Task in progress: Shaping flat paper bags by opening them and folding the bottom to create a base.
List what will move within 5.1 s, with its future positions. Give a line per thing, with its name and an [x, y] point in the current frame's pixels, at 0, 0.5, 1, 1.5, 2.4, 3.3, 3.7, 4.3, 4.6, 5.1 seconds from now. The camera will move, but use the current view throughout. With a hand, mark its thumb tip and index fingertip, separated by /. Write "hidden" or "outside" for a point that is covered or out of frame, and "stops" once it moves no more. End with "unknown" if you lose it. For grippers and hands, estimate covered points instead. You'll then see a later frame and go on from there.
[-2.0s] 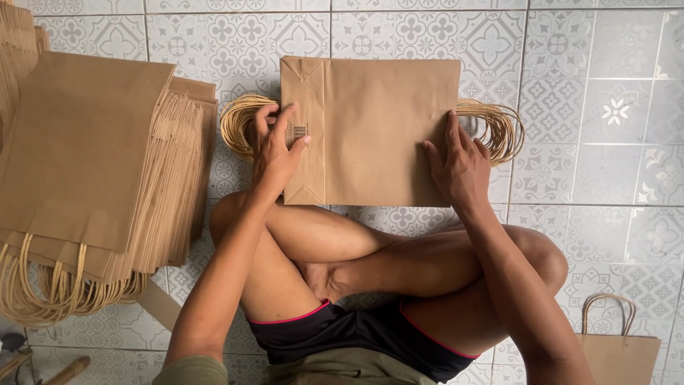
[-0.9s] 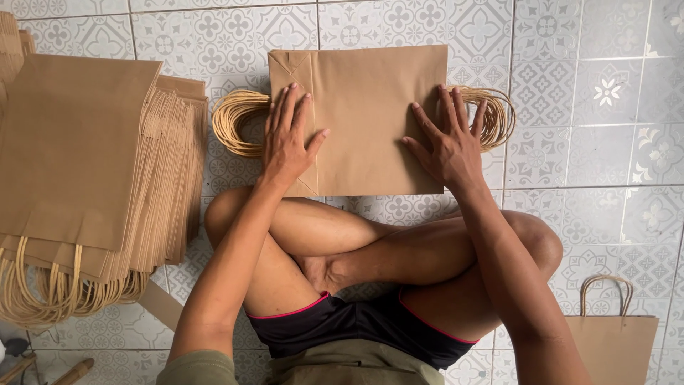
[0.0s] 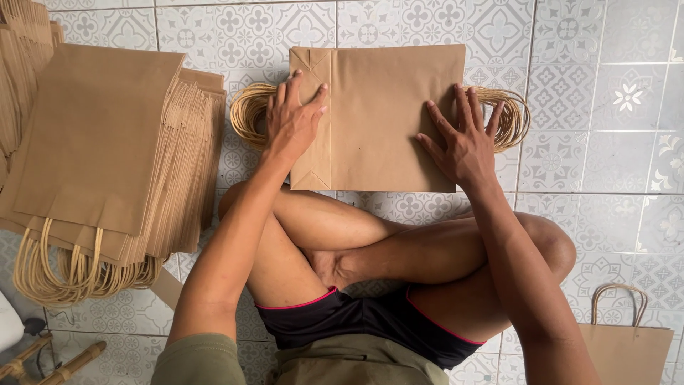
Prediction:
brown paper bag with handles: [96, 137] [96, 137] [96, 137] [96, 137] [96, 137] [96, 137] [119, 190] [250, 178] [344, 231] [388, 328]
left hand: [322, 107]/[326, 85] [317, 123]/[313, 80] [316, 125]/[315, 79] [318, 122]/[316, 79] [317, 131]/[313, 93] [125, 298]/[107, 291] [86, 322]/[80, 321] outside [266, 359]/[244, 314] outside/[286, 373]
right hand: [417, 136]/[428, 101] [419, 136]/[426, 105] [296, 191]/[290, 152] [386, 181]/[392, 127] [413, 163]/[431, 126] [186, 205]/[143, 183] [179, 218]/[141, 221] [312, 292]/[303, 291] [428, 360]/[421, 337] outside

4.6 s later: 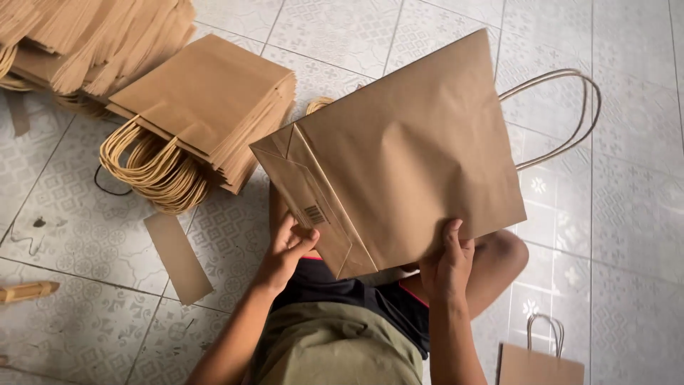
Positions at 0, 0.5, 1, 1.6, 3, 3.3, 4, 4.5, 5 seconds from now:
brown paper bag with handles: [401, 158] [419, 230] [379, 218] [387, 242] [435, 259] [439, 258] [466, 268] [441, 248] [435, 245]
left hand: [316, 239]/[303, 205] [341, 277]/[346, 235] [346, 289]/[344, 252] [334, 284]/[332, 242] [344, 283]/[335, 295] [357, 285]/[326, 302] [390, 294]/[385, 294] [366, 259]/[362, 276] [379, 263]/[375, 250]
right hand: [460, 221]/[452, 214] [508, 271]/[503, 258] [500, 304]/[474, 258] [481, 314]/[482, 289] [509, 309]/[514, 280] [514, 308]/[520, 282] [405, 305]/[422, 287] [506, 302]/[499, 315] [520, 309]/[508, 306]

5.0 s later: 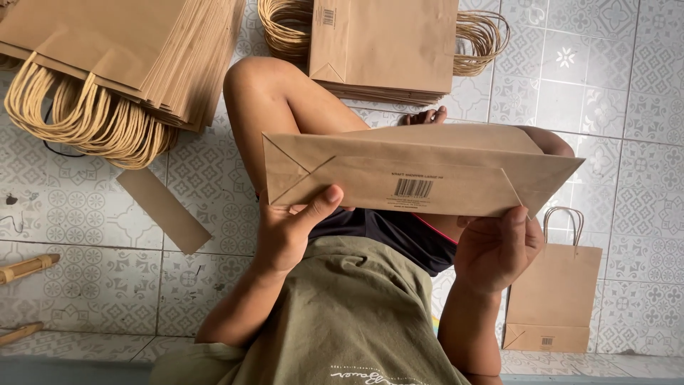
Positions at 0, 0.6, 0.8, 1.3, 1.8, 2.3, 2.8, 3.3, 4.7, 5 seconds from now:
brown paper bag with handles: [419, 163] [431, 169] [417, 177] [381, 183] [389, 176] [414, 157] [431, 137] [411, 158] [386, 190] [428, 168]
left hand: [345, 198]/[340, 182] [317, 191]/[329, 216] [301, 197]/[298, 219] [270, 194]/[281, 200] [288, 199]/[296, 191] [307, 216]/[313, 196] [317, 230]/[322, 203] [303, 229]/[313, 183] [261, 245]/[271, 239] [289, 202]/[274, 144]
right hand: [524, 215]/[511, 215] [537, 227]/[527, 210] [579, 231]/[543, 197] [519, 240]/[475, 204] [472, 246]/[476, 223] [482, 216]/[499, 183] [490, 252]/[500, 226] [492, 214]/[498, 168] [512, 208]/[525, 165] [557, 203]/[574, 159]

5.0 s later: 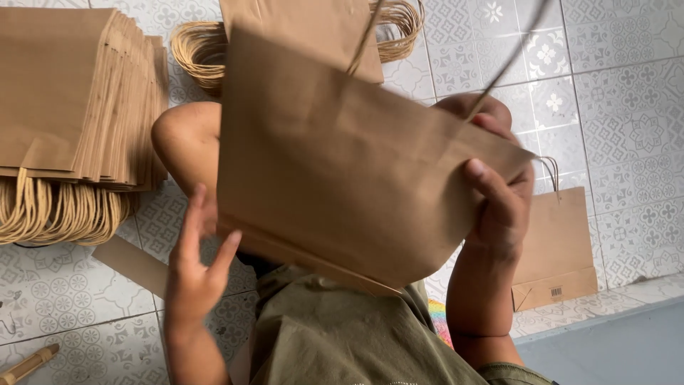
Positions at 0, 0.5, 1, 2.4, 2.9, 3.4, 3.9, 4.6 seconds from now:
brown paper bag with handles: [347, 171] [330, 151] [323, 198] [365, 98] [307, 162] [320, 168] [356, 147] [331, 141]
left hand: [239, 237]/[204, 187] [336, 262]/[317, 195] [210, 224]/[220, 183] [248, 192]/[230, 170] [329, 238]/[350, 199] [317, 242]/[335, 185] [322, 238]/[345, 238] [337, 199]/[333, 130]
right hand: [474, 171]/[476, 124] [293, 350]/[288, 231] [373, 174]/[414, 118] [427, 190]/[437, 163] [349, 217]/[350, 178] [384, 310]/[321, 202] [386, 224]/[367, 199] [361, 207]/[337, 178]

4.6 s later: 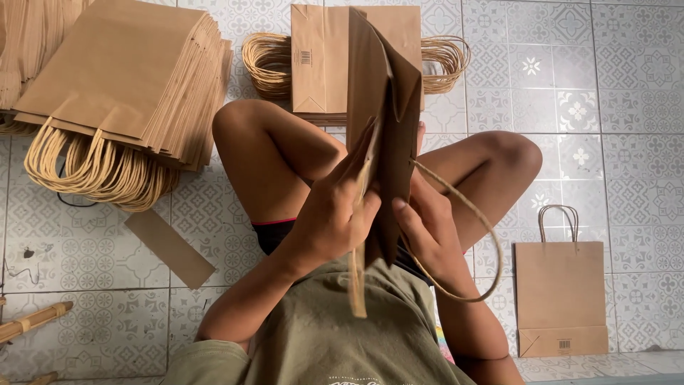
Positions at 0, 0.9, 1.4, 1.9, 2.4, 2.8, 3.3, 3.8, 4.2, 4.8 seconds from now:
brown paper bag with handles: [383, 134] [411, 139] [415, 141] [363, 184] [366, 56] [387, 24] [364, 46] stops
left hand: [378, 187]/[388, 121] [310, 158]/[320, 110] [319, 163]/[324, 120] [308, 217]/[339, 170] [201, 82]/[253, 147] [314, 75]/[305, 59] [304, 65]/[288, 38] [306, 72]/[295, 41] [301, 73]/[296, 42] [305, 58]/[291, 43]
right hand: [399, 196]/[380, 168] [482, 156]/[501, 113] [483, 168]/[482, 150] [363, 178]/[400, 128] [475, 41]/[480, 39] [448, 60]/[463, 52] [436, 82]/[449, 62] [430, 81]/[440, 63] [422, 80]/[433, 67] [417, 57]/[432, 40]

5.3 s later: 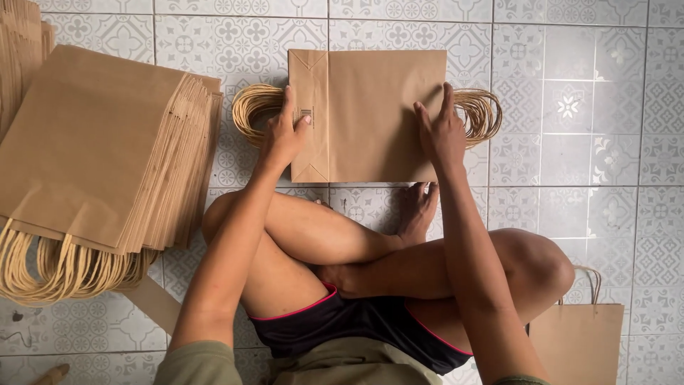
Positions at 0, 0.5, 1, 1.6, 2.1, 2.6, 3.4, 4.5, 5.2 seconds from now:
brown paper bag with handles: [83, 144] [83, 144] [83, 144] [83, 144] [83, 144] [83, 144] [108, 174] [19, 203] outside
left hand: [305, 120]/[290, 90] [313, 99]/[286, 76] [318, 106]/[287, 73] [304, 98]/[271, 71] [341, 123]/[341, 96] [339, 125]/[336, 94] [94, 302]/[75, 295] [127, 308]/[108, 302] outside
right hand: [417, 106]/[446, 86] [413, 108]/[444, 87] [420, 105]/[448, 83] [419, 106]/[455, 85] [344, 145]/[353, 110] [389, 116]/[417, 84] [184, 116]/[196, 88] [244, 146]/[287, 77] outside

